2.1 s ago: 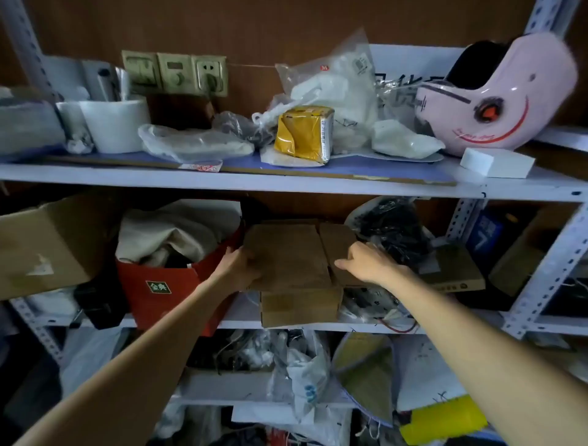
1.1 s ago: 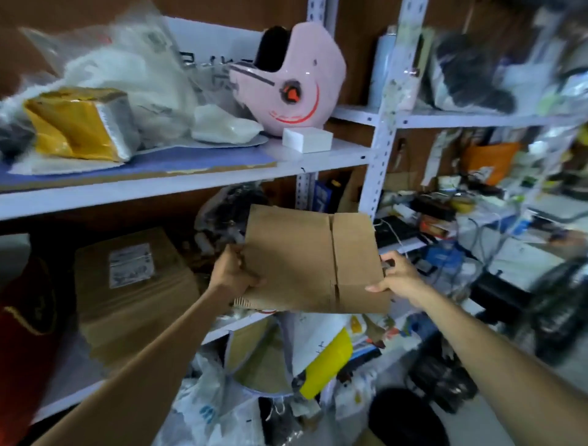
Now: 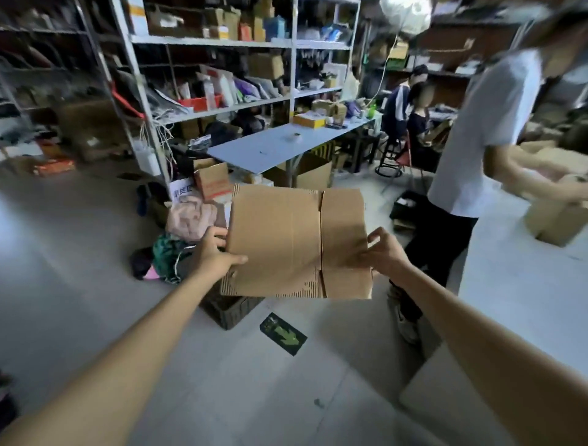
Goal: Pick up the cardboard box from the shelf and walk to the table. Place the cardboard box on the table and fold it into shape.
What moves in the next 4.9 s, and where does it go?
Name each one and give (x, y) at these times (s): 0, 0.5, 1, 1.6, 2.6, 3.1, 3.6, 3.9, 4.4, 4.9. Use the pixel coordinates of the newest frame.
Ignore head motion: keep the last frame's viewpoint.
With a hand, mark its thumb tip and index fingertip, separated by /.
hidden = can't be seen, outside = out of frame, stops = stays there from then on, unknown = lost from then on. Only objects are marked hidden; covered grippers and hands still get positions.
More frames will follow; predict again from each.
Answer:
small brown cardboard box: (298, 243) (315, 190) (330, 158) (334, 131) (301, 115) (282, 126) (279, 139) (278, 143) (278, 142) (277, 137)
left hand: (248, 261)/(231, 237) (280, 196)/(267, 181) (303, 162)/(296, 152) (315, 136)/(308, 130) (293, 120)/(285, 118) (275, 131)/(268, 130) (276, 144)/(270, 146) (275, 147)/(268, 150) (273, 147)/(267, 147) (274, 143)/(268, 143)
right hand: (354, 262)/(370, 245) (354, 202)/(367, 195) (359, 165)/(368, 163) (356, 136)/(360, 131) (314, 115)/(316, 112) (293, 124)/(294, 122) (287, 137)/(288, 136) (282, 141)/(287, 138) (283, 139)/(286, 138) (281, 132)/(284, 133)

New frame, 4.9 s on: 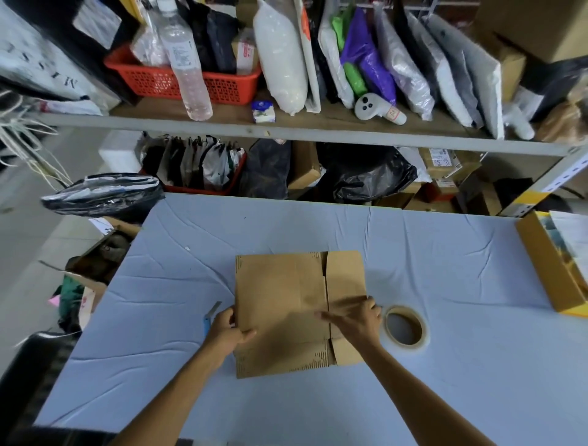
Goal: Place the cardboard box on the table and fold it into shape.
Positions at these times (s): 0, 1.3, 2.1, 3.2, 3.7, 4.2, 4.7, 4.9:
small brown cardboard box: (300, 312) (303, 299) (305, 276) (320, 284) (320, 281) (320, 290) stops
left hand: (256, 332)/(249, 311) (259, 294)/(250, 294) (275, 272)/(255, 249) (283, 268)/(277, 275) (285, 272)/(260, 227) (283, 271)/(275, 255) (286, 266)/(271, 265) (280, 263)/(270, 266)
right hand: (313, 315)/(362, 301) (335, 258)/(373, 260) (359, 248)/(357, 229) (357, 274)/(354, 264) (367, 277)/(369, 228) (356, 270)/(359, 258) (356, 267)/(357, 262) (357, 269)/(358, 263)

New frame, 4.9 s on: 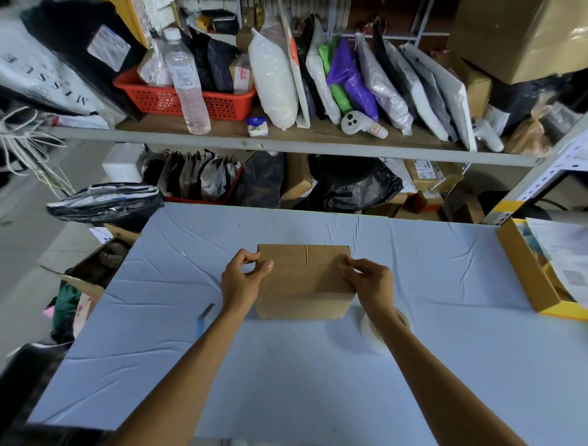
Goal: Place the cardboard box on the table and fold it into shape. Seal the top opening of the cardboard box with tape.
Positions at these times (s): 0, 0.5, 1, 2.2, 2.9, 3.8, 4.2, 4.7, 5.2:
roll of clear tape: (384, 331) (384, 331) (384, 331) (387, 323) (400, 207) (334, 224) (329, 228) stops
left hand: (270, 261)/(261, 264) (269, 261)/(262, 255) (265, 257)/(256, 245) (255, 238)/(251, 236) (309, 210)/(310, 193) (310, 223)/(309, 209) (304, 220)/(300, 219) (298, 216)/(295, 221) (290, 207)/(291, 217)
right hand: (341, 266)/(343, 262) (339, 267)/(343, 258) (342, 252)/(344, 249) (374, 332)/(379, 335) (391, 247)/(392, 226) (344, 262)/(333, 235) (347, 265)/(332, 239) (346, 271)/(328, 236) (341, 266)/(328, 229)

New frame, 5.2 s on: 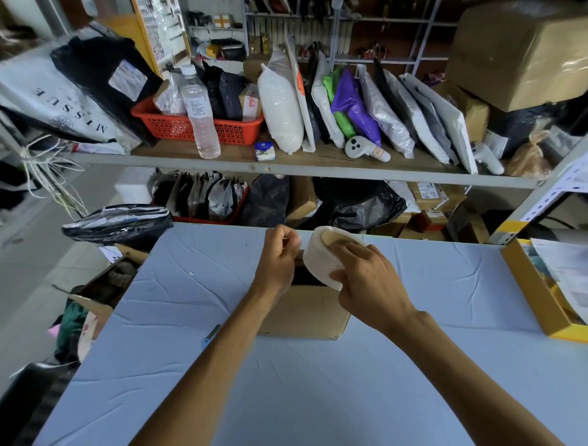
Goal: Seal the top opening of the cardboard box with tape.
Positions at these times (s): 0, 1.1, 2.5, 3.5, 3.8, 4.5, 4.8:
small brown cardboard box: (306, 300) (306, 300) (306, 300) (306, 300) (306, 300) (297, 297) (296, 294)
roll of clear tape: (334, 257) (358, 282) (388, 291) (380, 314) (379, 315) (372, 290) (372, 289)
left hand: (298, 232)/(299, 241) (289, 216)/(292, 222) (259, 261)/(257, 260) (253, 271)/(249, 268) (248, 271)/(245, 268) (248, 282)/(239, 278) (250, 276)/(240, 273)
right hand: (348, 290)/(335, 254) (353, 260)/(360, 278) (357, 276)/(391, 287) (373, 297)/(393, 312) (368, 302)/(380, 312) (349, 280)/(380, 287) (347, 280)/(379, 277)

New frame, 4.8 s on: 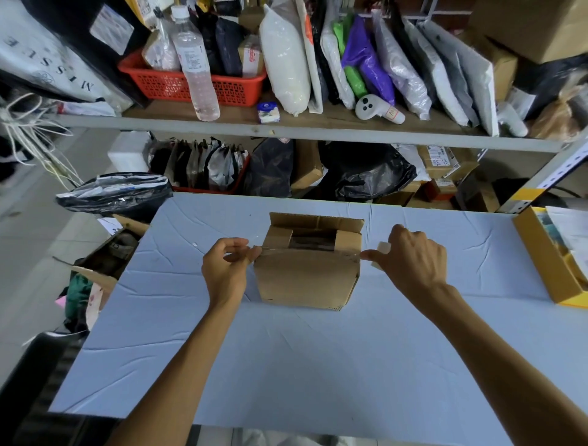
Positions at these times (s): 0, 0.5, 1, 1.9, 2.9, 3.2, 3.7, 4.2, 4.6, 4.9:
roll of clear tape: (388, 257) (396, 267) (391, 271) (399, 268) (410, 283) (407, 287) (400, 288) stops
left hand: (258, 245)/(247, 242) (269, 243)/(259, 238) (273, 245)/(260, 242) (270, 232)/(266, 233) (277, 227)/(270, 232) (276, 226)/(270, 232) (272, 231)/(266, 238) (273, 231)/(269, 237) (273, 233)/(264, 235) (280, 228)/(275, 243)
right hand: (361, 249)/(396, 245) (364, 255)/(375, 213) (360, 269)/(358, 248) (363, 253)/(360, 247) (373, 253)/(379, 255) (370, 257)/(377, 259) (365, 259)/(371, 260) stops

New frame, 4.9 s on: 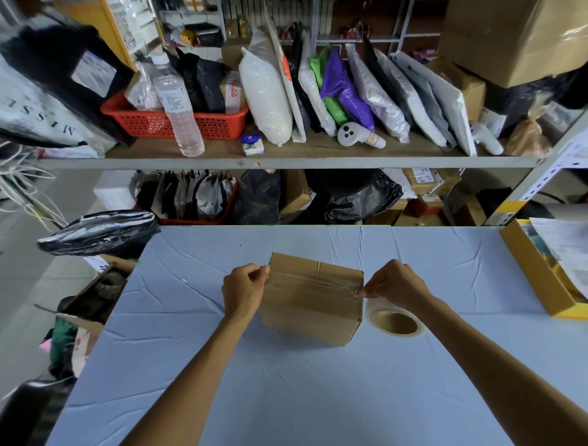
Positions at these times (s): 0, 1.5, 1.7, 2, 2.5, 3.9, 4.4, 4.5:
small brown cardboard box: (311, 299) (310, 298) (313, 296) (308, 289) stops
roll of clear tape: (396, 317) (393, 320) (404, 330) (396, 331) (406, 350) (400, 354) stops
small blue utility knife: hidden hidden hidden hidden (225, 369) hidden (211, 348) (220, 347)
left hand: (269, 263)/(266, 279) (272, 266)/(268, 285) (274, 263)/(271, 281) (271, 251)/(270, 263) (271, 250)/(267, 256) (269, 252)/(263, 256) (220, 355)/(199, 349) (222, 360)/(205, 350)
right hand: (356, 288)/(363, 289) (383, 311)/(382, 298) (375, 319)/(384, 299) (383, 318)/(375, 314) (377, 325)/(373, 324) (379, 331)/(374, 333) stops

